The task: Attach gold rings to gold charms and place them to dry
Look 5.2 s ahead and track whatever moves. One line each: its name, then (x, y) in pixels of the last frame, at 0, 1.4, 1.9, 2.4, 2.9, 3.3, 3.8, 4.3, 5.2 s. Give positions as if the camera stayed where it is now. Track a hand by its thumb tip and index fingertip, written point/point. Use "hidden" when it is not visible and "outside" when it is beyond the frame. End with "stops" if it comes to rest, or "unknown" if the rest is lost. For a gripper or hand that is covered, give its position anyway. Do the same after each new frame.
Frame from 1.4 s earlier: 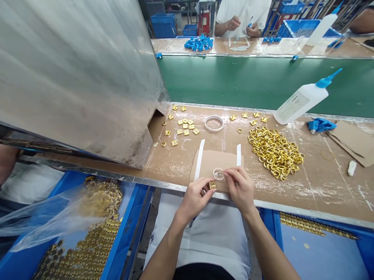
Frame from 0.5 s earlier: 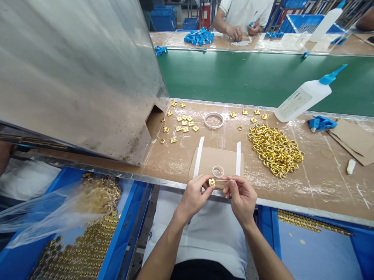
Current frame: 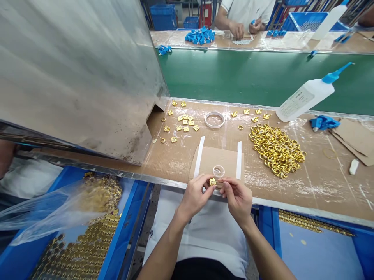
thin glue applicator pin: (221, 182) (221, 182) (221, 183) (223, 170) (222, 170) (226, 171) (223, 181) (221, 183) (221, 183)
right hand: (225, 182)/(220, 182) (225, 183)/(220, 182) (225, 183)/(220, 183) (228, 170)/(223, 172) (226, 170)/(221, 172) (232, 169)/(227, 170) (231, 181)/(226, 181) (226, 182)/(220, 182) (225, 183)/(220, 182)

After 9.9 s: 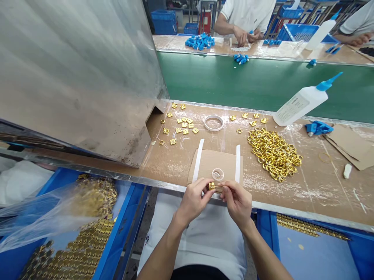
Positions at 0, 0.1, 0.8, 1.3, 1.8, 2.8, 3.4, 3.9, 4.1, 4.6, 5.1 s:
square gold charm: (212, 186) (211, 186) (212, 186) (212, 186) (212, 186) (212, 186) (205, 193) (201, 227) (198, 235) (196, 248) (198, 256)
thin glue applicator pin: (220, 187) (219, 188) (220, 187) (220, 187) (220, 187) (221, 187) (222, 174) hidden hidden hidden hidden
left hand: (213, 189)/(216, 183) (213, 189)/(216, 183) (213, 189)/(217, 183) (213, 190)/(217, 184) (213, 189)/(217, 184) (213, 189)/(216, 184) (209, 197)/(211, 187) (204, 230)/(212, 213) (201, 238)/(213, 223) (199, 260)/(211, 231) (202, 264)/(215, 241)
right hand: (225, 187)/(219, 187) (225, 187)/(219, 187) (223, 187)/(217, 188) (222, 186)/(217, 187) (223, 187)/(217, 187) (228, 188)/(222, 188) (225, 175)/(222, 171) (203, 226)/(206, 236) (199, 231)/(209, 246) (200, 247)/(202, 259) (198, 256)/(201, 262)

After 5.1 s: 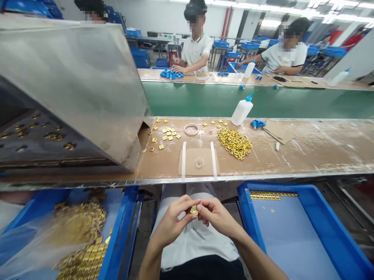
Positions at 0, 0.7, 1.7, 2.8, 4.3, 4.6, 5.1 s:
square gold charm: (194, 211) (159, 200) (64, 275) (174, 198) (182, 189) stops
gold ring: hidden hidden hidden (195, 189) (184, 186) stops
left hand: (197, 213)/(204, 199) (157, 206)/(161, 189) outside/(71, 259) (170, 202)/(178, 191) (185, 192)/(184, 184) (184, 191)/(184, 183) (185, 193)/(183, 186)
right hand: (193, 206)/(197, 218) (175, 189)/(175, 202) (43, 161)/(51, 157) (192, 188)/(189, 188) (186, 186)/(183, 188) (186, 188)/(184, 188) (185, 188)/(185, 193)

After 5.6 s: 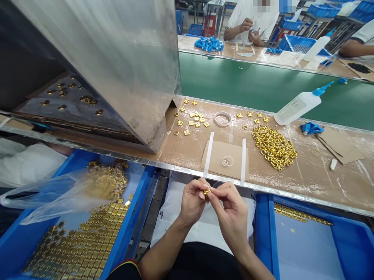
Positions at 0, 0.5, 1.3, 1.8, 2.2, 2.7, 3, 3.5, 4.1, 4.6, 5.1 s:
square gold charm: (206, 194) (205, 192) (202, 191) (204, 192) (203, 196) (200, 194) (197, 194) (194, 189) (195, 185) (194, 188) (193, 189)
gold ring: (208, 192) (209, 192) (206, 191) (208, 191) (207, 194) (205, 193) (202, 194) (198, 188) (199, 183) (198, 187) (198, 188)
left hand: (205, 195)/(206, 190) (205, 193)/(206, 193) (203, 186)/(204, 197) (205, 185)/(207, 196) (204, 191)/(205, 200) (201, 188)/(202, 199) (199, 189)/(197, 199) (200, 186)/(197, 192) (196, 180)/(197, 187) (197, 185)/(196, 192) (196, 184)/(195, 194)
right hand: (209, 192)/(207, 194) (210, 190)/(212, 197) (211, 194)/(208, 194) (211, 193)/(209, 193) (212, 196)/(209, 197) (208, 197)/(207, 195) (208, 196)/(204, 193) (205, 198)/(201, 186) (206, 193)/(201, 181) (206, 197)/(201, 187) (206, 193)/(200, 187)

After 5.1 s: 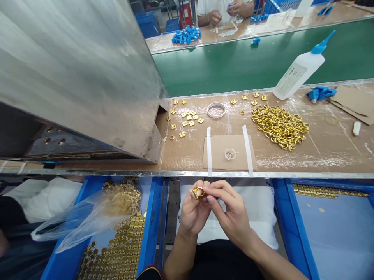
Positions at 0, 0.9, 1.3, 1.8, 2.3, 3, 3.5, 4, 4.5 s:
square gold charm: (196, 194) (198, 201) (203, 198) (204, 197) (205, 209) (208, 211) (208, 200) (209, 198) (203, 193)
gold ring: (200, 192) (203, 198) (206, 196) (207, 195) (209, 206) (211, 209) (212, 199) (213, 197) (207, 191)
left hand: (196, 189)/(200, 198) (202, 198)/(201, 206) (203, 194)/(206, 202) (203, 192)/(207, 200) (203, 206)/(204, 211) (206, 208)/(208, 212) (211, 196)/(211, 205) (212, 192)/(212, 203) (208, 185)/(207, 194)
right hand: (210, 195)/(201, 191) (209, 202)/(204, 201) (212, 198)/(210, 203) (212, 195)/(211, 204) (211, 202)/(207, 205) (214, 206)/(210, 212) (220, 200)/(217, 205) (217, 199)/(216, 205) (212, 194)/(211, 200)

